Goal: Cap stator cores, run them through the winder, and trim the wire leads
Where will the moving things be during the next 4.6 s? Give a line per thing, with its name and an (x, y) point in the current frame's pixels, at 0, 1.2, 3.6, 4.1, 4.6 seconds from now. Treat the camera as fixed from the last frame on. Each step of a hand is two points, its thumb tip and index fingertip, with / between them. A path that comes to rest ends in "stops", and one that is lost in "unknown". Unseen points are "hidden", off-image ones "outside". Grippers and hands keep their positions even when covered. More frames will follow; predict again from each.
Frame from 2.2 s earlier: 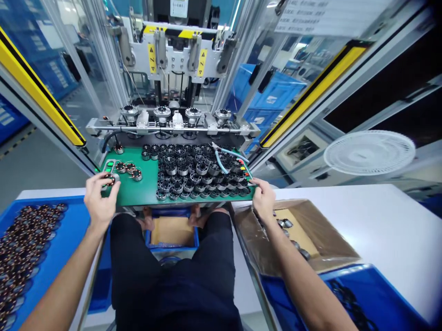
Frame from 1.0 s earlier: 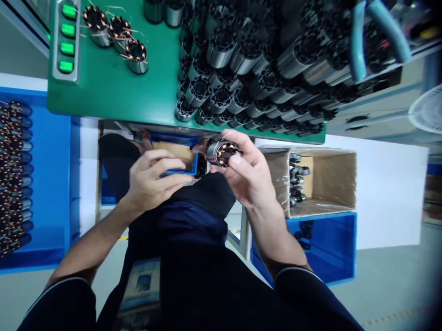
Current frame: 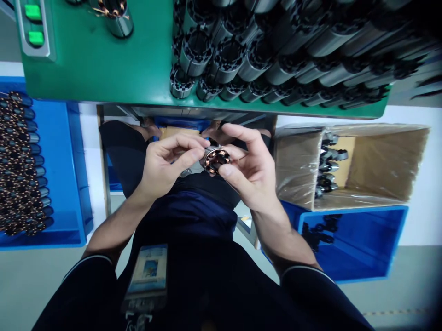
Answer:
copper-wound stator core: (215, 161) (214, 172) (209, 183) (204, 183) (201, 181)
left hand: (207, 153)/(205, 157) (225, 183)/(235, 152) (214, 195)/(226, 180) (210, 195)/(216, 178) (208, 190)/(212, 179)
right hand: (213, 170)/(219, 130) (215, 175)/(222, 166) (232, 187)/(224, 184) (228, 206)/(255, 197) (215, 199)/(249, 200)

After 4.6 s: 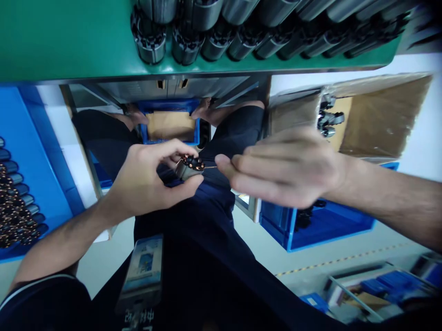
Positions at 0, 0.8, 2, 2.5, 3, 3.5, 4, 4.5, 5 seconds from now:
copper-wound stator core: (190, 166) (111, 100) (91, 14) stops
copper-wound stator core: outside outside (194, 150) (203, 155) (211, 132) (204, 140) (197, 159) (194, 157) (181, 158)
left hand: (198, 175)/(202, 162) (128, 110)/(118, 106) (183, 162)/(207, 111) (194, 157)/(181, 154) (174, 160)/(171, 156) (188, 139)/(180, 137) (184, 154)/(184, 150) (189, 199)/(172, 128) (183, 157)/(185, 134)
right hand: (206, 185)/(244, 180) (233, 148)/(242, 153) (183, 164)/(171, 131) (196, 166)/(181, 145) (204, 133)/(186, 114) (187, 155)/(188, 109) (187, 175)/(180, 118) (185, 177)/(174, 104) (180, 142)/(190, 154)

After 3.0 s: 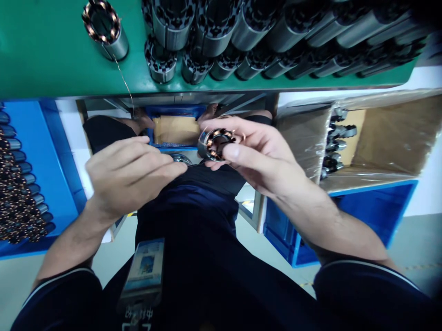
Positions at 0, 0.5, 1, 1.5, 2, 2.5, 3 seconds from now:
copper-wound stator core: (217, 144) (205, 153) (194, 174) (185, 177) (171, 180) (176, 170) (168, 161)
left hand: (180, 172)/(177, 168) (195, 159)/(187, 153) (190, 170)/(191, 167) (193, 215)/(180, 151) (190, 176)/(193, 158) (198, 185)/(195, 157) (259, 188)/(222, 138)
right hand: (211, 155)/(194, 131) (193, 174)/(196, 126) (193, 191)/(188, 136) (190, 193)/(183, 125) (188, 161)/(196, 174) (183, 181)/(185, 151) (193, 174)/(198, 153)

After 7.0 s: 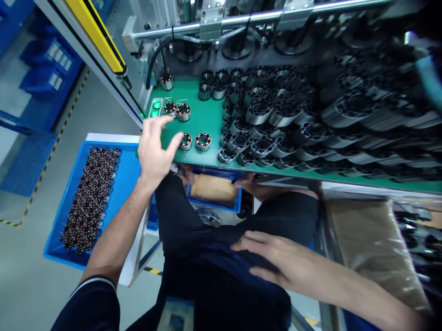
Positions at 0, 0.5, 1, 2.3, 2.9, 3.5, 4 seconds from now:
copper-wound stator core: (170, 110) (169, 120) (261, 205) (263, 211) (259, 211) (250, 218) (245, 209)
right hand: (249, 263)/(229, 249) (245, 246)/(238, 232) (252, 210)/(242, 182) (263, 216)/(258, 191) (258, 219)/(262, 191) (297, 205)/(287, 204) (259, 221)/(262, 215)

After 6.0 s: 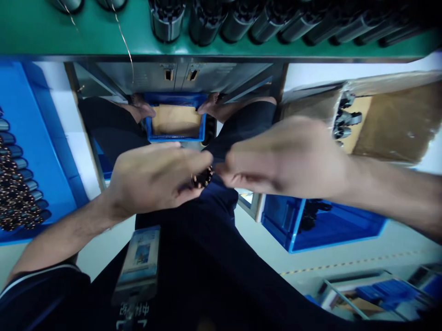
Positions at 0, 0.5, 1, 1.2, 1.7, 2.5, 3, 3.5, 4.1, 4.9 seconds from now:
copper-wound stator core: (202, 176) (199, 166) (199, 164) (192, 167) outside outside outside stops
copper-wound stator core: hidden hidden hidden hidden hidden hidden (219, 119) (237, 90) (215, 101) (206, 131)
left hand: (219, 187)/(208, 158) (206, 174)/(204, 169) (197, 169)/(203, 166) (201, 181)/(197, 165) outside unknown
right hand: (209, 190)/(238, 187) (203, 186)/(222, 182) (214, 180)/(225, 178) (222, 169)/(243, 181) (219, 172)/(218, 179) (220, 133)/(218, 90) (221, 131)/(198, 101) (222, 116)/(230, 82) (213, 127)/(222, 82) (206, 161)/(216, 101)

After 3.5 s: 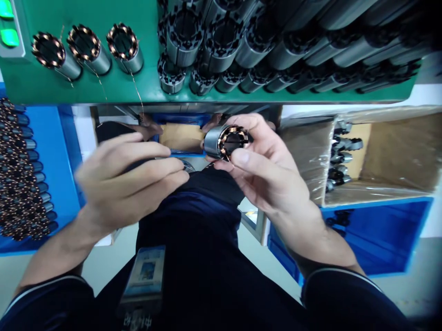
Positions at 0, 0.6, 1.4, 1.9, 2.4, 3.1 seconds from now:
copper-wound stator core: (227, 143) (211, 149) (204, 170) (189, 178) (177, 172) (182, 170)
right hand: (216, 162)/(224, 132) (208, 171)/(217, 133) (204, 194)/(212, 147) (191, 197)/(193, 148) (247, 147)/(238, 146) (213, 179)/(219, 162)

